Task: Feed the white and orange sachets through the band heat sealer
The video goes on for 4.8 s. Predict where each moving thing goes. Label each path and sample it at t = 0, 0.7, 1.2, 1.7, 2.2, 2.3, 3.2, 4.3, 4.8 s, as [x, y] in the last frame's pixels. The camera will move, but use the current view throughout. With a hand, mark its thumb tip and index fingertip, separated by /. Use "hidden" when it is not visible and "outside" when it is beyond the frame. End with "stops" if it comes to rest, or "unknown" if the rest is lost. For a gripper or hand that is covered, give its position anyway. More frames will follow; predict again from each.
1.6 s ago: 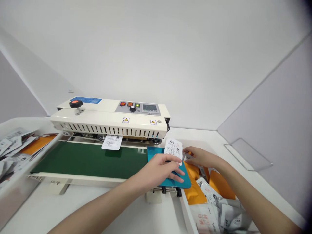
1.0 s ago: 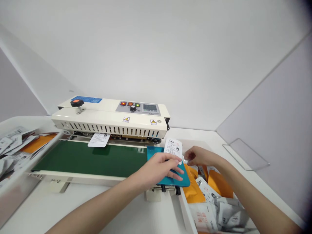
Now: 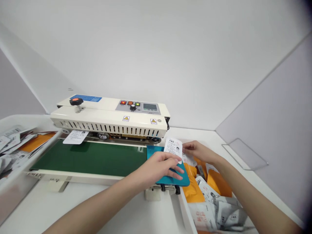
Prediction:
white sachet with black print: [173, 150] [172, 149] [168, 147] [156, 145] [47, 137] stops
white sachet with black print: hidden hidden [183, 154] [180, 151] [182, 151] [181, 151] [176, 146] stops
left hand: [179, 159]/[184, 161] [179, 160]/[182, 160] [179, 157]/[180, 157] [163, 155]/[165, 151] [177, 163]/[179, 158] [181, 163]/[182, 158] [181, 160]/[179, 154] [178, 158]/[179, 154] [178, 157]/[179, 154]
right hand: [181, 150]/[177, 152] [180, 154]/[178, 157] [183, 156]/[176, 151] [183, 147]/[181, 148] [188, 146]/[184, 144] [186, 148]/[182, 146] [187, 157]/[182, 154] [185, 170]/[184, 170] [184, 155]/[179, 151]

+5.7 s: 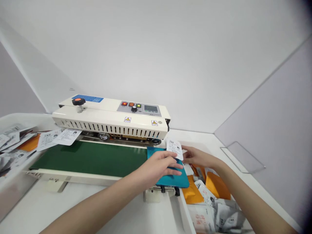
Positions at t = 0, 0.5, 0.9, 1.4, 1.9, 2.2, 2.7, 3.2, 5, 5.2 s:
white sachet with black print: [175, 150] [173, 149] [167, 147] [156, 145] [55, 136] stops
white sachet with red print: hidden hidden [182, 157] [181, 155] [176, 148] [176, 150] [188, 154] [186, 156] [179, 153] [179, 153]
left hand: [177, 159]/[178, 155] [177, 160]/[178, 155] [171, 161]/[172, 154] [159, 160]/[159, 152] [178, 176]/[186, 173] [182, 175]/[188, 179] [184, 170]/[187, 178] [186, 169]/[188, 179] [183, 161]/[182, 159] [183, 160]/[182, 158]
right hand: [181, 161]/[176, 155] [192, 176]/[177, 161] [182, 160]/[176, 151] [181, 160]/[181, 160] [177, 149]/[175, 151] [179, 147]/[177, 150] [185, 145]/[180, 145] [186, 144]/[183, 148] unknown

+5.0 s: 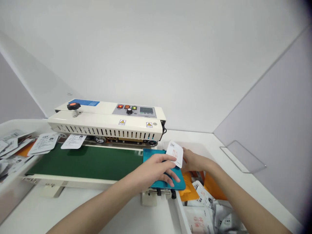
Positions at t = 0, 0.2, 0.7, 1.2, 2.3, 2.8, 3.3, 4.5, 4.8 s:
white sachet with black print: [74, 141] [74, 141] [74, 141] [74, 141] [74, 141] [35, 144] hidden hidden hidden
white sachet with red print: [175, 154] [175, 154] [171, 151] [154, 150] [52, 140] stops
white sachet with black print: hidden hidden [182, 159] [183, 159] [191, 168] [144, 170] [107, 178] [96, 179] [107, 174]
left hand: [177, 163]/[177, 160] [177, 162]/[177, 160] [170, 159]/[172, 155] [151, 158]/[153, 151] [65, 165]/[80, 161] [44, 160]/[58, 154] unknown

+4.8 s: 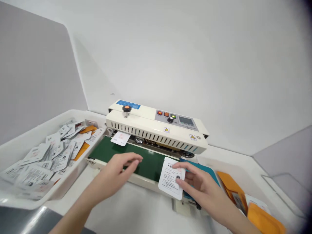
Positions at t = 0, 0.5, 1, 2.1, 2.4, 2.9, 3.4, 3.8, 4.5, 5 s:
white sachet with black print: [172, 177] [236, 193] [241, 184] [188, 156] stops
orange sachet: hidden hidden hidden [241, 191] [241, 183] [225, 178] [222, 174] [220, 171] stops
left hand: [138, 161]/[143, 158] [215, 194]/[221, 191] [236, 200]/[235, 198] [202, 175]/[198, 165] [224, 189]/[225, 179] [223, 186]/[229, 187] [221, 186]/[225, 185] [219, 182]/[222, 181] [220, 181]/[221, 180] [218, 182]/[219, 180]
right hand: [178, 177]/[173, 166] [238, 196]/[228, 180] [242, 188]/[233, 174] [247, 195]/[243, 194] [248, 184]/[236, 176] [228, 174]/[220, 170] [227, 169]/[219, 167] [233, 170]/[229, 178] [231, 177]/[225, 171] [231, 172]/[229, 170]

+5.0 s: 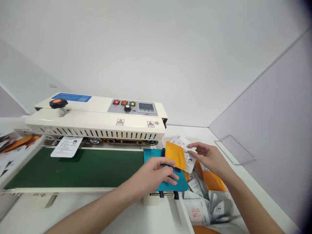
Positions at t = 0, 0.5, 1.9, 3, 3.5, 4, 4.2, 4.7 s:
orange sachet: [175, 156] [176, 156] [160, 149] [111, 145] stops
white sachet with red print: [181, 143] [187, 148] [183, 156] [184, 151] [176, 152] stops
white sachet with black print: [189, 159] hidden hidden hidden hidden [183, 161] [185, 155] [188, 153]
left hand: [173, 168]/[177, 165] [173, 168]/[177, 164] [157, 160]/[157, 152] [179, 168]/[183, 164] [176, 169]/[176, 161] [175, 170]/[176, 160] [176, 169]/[176, 159] [174, 165]/[176, 160]
right hand: [189, 151]/[188, 149] [193, 146]/[194, 136] [189, 152]/[183, 146] [195, 148]/[189, 145] [188, 149]/[183, 146] [181, 170]/[176, 156] [183, 159]/[181, 151] [188, 152]/[185, 148]

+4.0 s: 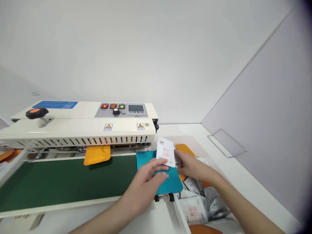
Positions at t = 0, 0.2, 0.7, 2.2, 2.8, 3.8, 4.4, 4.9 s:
white sachet with red print: [166, 152] [166, 152] [165, 153] [165, 153] [153, 153] [124, 156] stops
white sachet with black print: [177, 160] [178, 154] [181, 152] [190, 210] [186, 181] [184, 150] [179, 159] [171, 158]
left hand: [167, 172]/[168, 161] [168, 171]/[168, 161] [166, 167]/[168, 161] [162, 166]/[165, 161] [148, 164]/[151, 157] [176, 179]/[181, 173] [177, 176]/[183, 175] [173, 173]/[175, 168]
right hand: [176, 170]/[170, 155] [177, 158]/[174, 150] [181, 151]/[178, 147] [191, 207]/[184, 203] [176, 172]/[187, 177] [190, 142]/[187, 149] [184, 149]/[180, 156] [176, 154]/[171, 146]

